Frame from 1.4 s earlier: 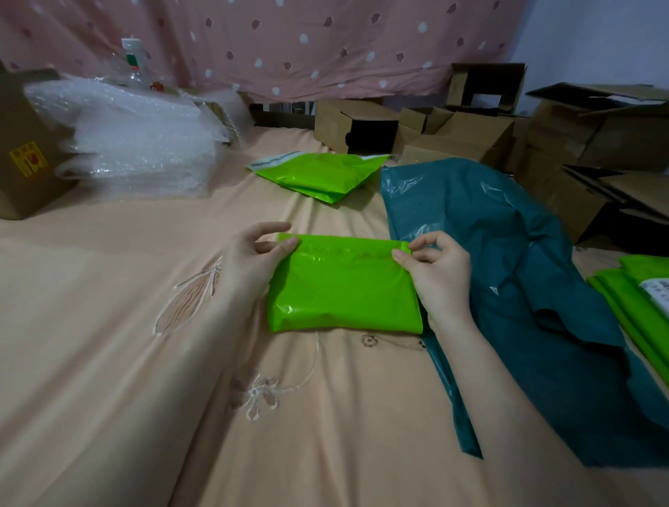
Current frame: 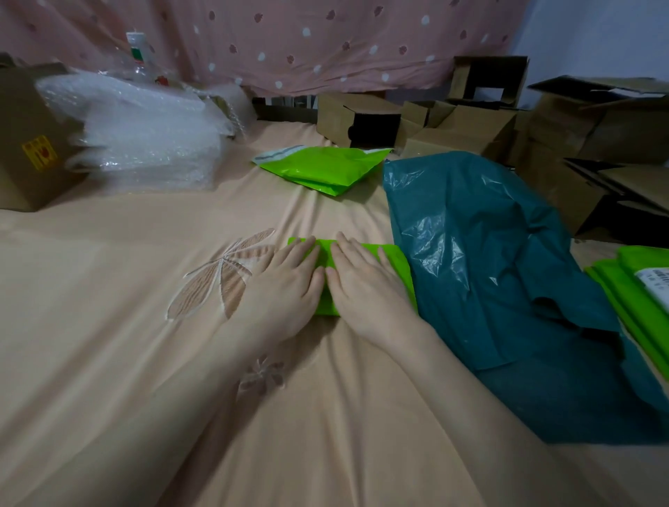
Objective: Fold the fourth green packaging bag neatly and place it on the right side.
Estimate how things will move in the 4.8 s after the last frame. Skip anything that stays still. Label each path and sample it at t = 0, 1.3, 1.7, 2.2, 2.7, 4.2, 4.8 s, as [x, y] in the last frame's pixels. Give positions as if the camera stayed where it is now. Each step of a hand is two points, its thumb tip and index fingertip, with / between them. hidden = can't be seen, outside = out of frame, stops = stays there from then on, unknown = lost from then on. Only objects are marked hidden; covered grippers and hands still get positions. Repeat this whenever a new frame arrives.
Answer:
green plastic mailer bag: [345, 274] [332, 278] [345, 281] [337, 278] [367, 251] outside outside
left hand: [322, 268]/[318, 251] [371, 289]/[376, 251] [350, 265]/[340, 230] [298, 261]/[281, 245] [324, 233]/[290, 198] outside/[662, 248] outside/[664, 236]
right hand: [329, 266]/[333, 238] [373, 282]/[372, 256] [383, 266]/[389, 236] [363, 279]/[390, 251] [407, 263]/[452, 215] outside outside

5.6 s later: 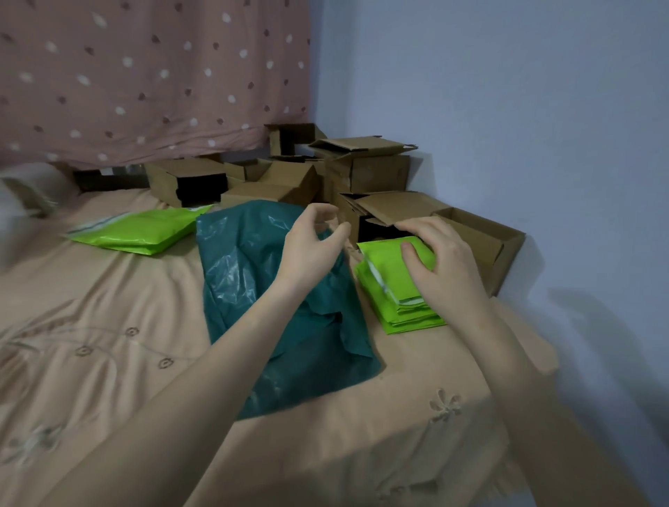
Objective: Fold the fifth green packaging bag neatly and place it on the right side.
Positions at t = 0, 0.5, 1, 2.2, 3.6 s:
green plastic mailer bag: [146, 228] [146, 228] [146, 228] [146, 208] [141, 216]
left hand: [347, 219]/[341, 206] [150, 223]/[159, 214] [101, 251]/[101, 239] [102, 213]/[78, 223] [142, 267]/[124, 224]
right hand: [405, 242]/[393, 226] [242, 218]/[240, 196] [155, 229]/[165, 217] [154, 231]/[172, 217] [122, 237]/[122, 226]

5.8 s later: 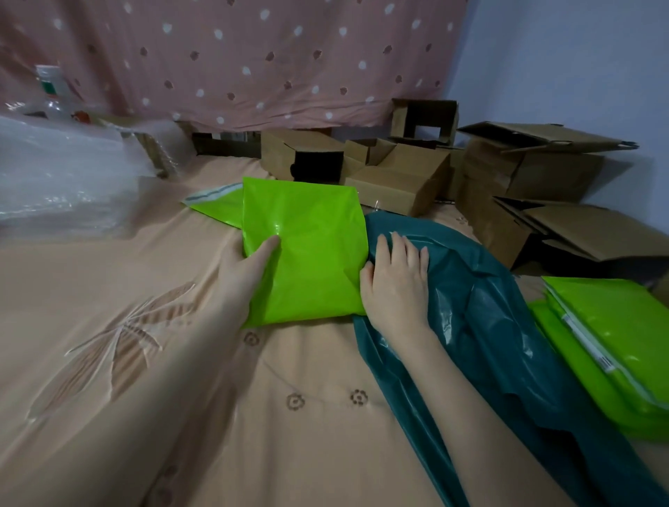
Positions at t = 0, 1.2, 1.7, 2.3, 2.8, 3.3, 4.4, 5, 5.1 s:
green plastic mailer bag: [305, 251] [217, 214] [246, 370] [232, 342] [244, 328] [248, 325] [239, 321] [239, 327] [240, 328]
left hand: [277, 233]/[271, 229] [141, 281]/[143, 269] [196, 374]/[200, 329] [179, 345]/[132, 397] [183, 317]/[161, 362] [183, 289]/[177, 319] [173, 284]/[184, 283] [171, 287]/[177, 279] [171, 287]/[177, 278]
right hand: [371, 264]/[382, 239] [281, 288]/[283, 271] [277, 406]/[264, 365] [282, 342]/[279, 367] [288, 316]/[321, 359] [289, 303]/[296, 316] [297, 294]/[291, 294] [300, 293]/[298, 294] [300, 294]/[300, 292]

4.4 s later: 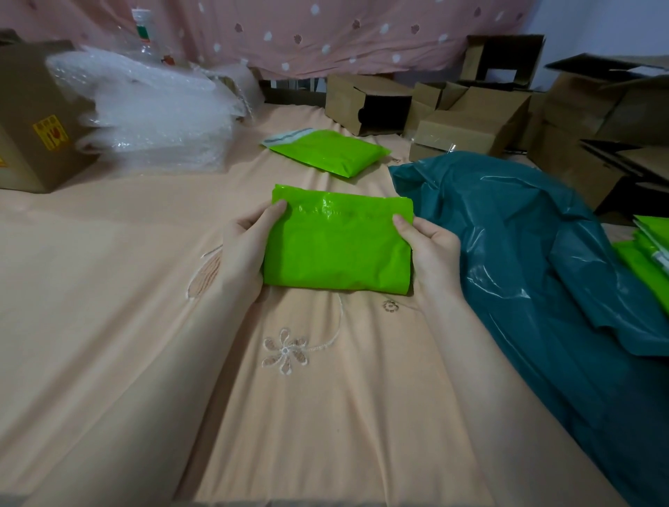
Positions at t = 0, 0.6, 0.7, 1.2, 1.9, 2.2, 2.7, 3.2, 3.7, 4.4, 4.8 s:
green plastic mailer bag: [340, 240] [341, 244] [341, 245] [340, 249] [341, 268] [339, 265] [338, 271] [331, 268] [331, 266] [344, 270] [336, 262]
left hand: [286, 204]/[294, 204] [285, 206]/[291, 199] [285, 206]/[291, 198] [284, 208]/[274, 186] [292, 218]/[296, 201] [338, 256]/[332, 229] [334, 271]/[338, 238] [359, 265]/[361, 237] [354, 260]/[352, 227] [312, 265]/[306, 240] [317, 244]/[290, 209]
right hand: [391, 220]/[387, 219] [396, 218]/[395, 217] [395, 219]/[396, 217] [396, 224]/[406, 205] [398, 223]/[393, 207] [341, 252]/[342, 227] [336, 265]/[337, 242] [362, 261]/[371, 239] [361, 255]/[378, 228] [320, 265]/[322, 232] [365, 245]/[375, 216]

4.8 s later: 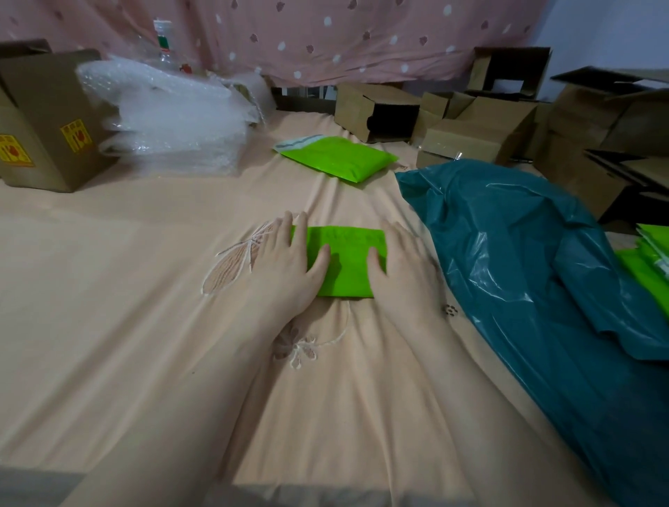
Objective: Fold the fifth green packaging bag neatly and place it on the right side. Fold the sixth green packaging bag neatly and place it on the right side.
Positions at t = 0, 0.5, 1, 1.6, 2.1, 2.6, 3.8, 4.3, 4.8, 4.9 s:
green plastic mailer bag: [345, 261] [354, 249] [403, 196] [561, 207] outside outside outside outside stops
left hand: [327, 243]/[302, 211] [322, 238]/[298, 197] [366, 205]/[350, 197] [541, 166]/[495, 158] outside outside outside outside [528, 175]/[522, 128] [473, 179]/[467, 131]
right hand: [373, 245]/[383, 218] [370, 245]/[403, 212] [441, 204]/[510, 170] outside outside outside outside outside [608, 177]/[629, 130] [560, 174]/[580, 129]

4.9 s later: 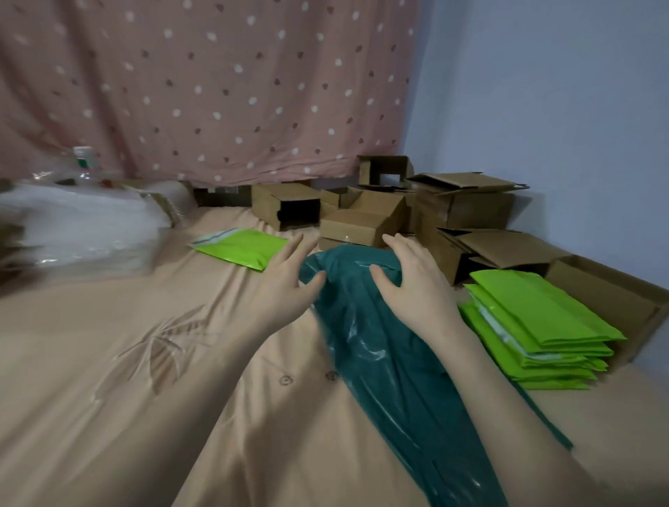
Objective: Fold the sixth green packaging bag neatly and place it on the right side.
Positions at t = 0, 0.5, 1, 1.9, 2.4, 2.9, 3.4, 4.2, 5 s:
green plastic mailer bag: [243, 248] [243, 248] [246, 247] [248, 254] [236, 225] [216, 212] [244, 216] [297, 208] [283, 260]
left hand: [324, 269]/[317, 234] [240, 276]/[233, 248] [242, 266]/[232, 247] [236, 267]/[217, 241] [221, 263]/[213, 231] [219, 237]/[209, 226] [203, 231]/[203, 212] [317, 283]/[284, 233] [228, 274]/[235, 268]
right hand: [372, 262]/[383, 231] [266, 269]/[272, 241] [246, 262]/[259, 235] [257, 252]/[272, 230] [254, 246]/[285, 230] [240, 231]/[263, 216] [258, 202]/[258, 199] [284, 215]/[272, 233] [285, 271]/[310, 247]

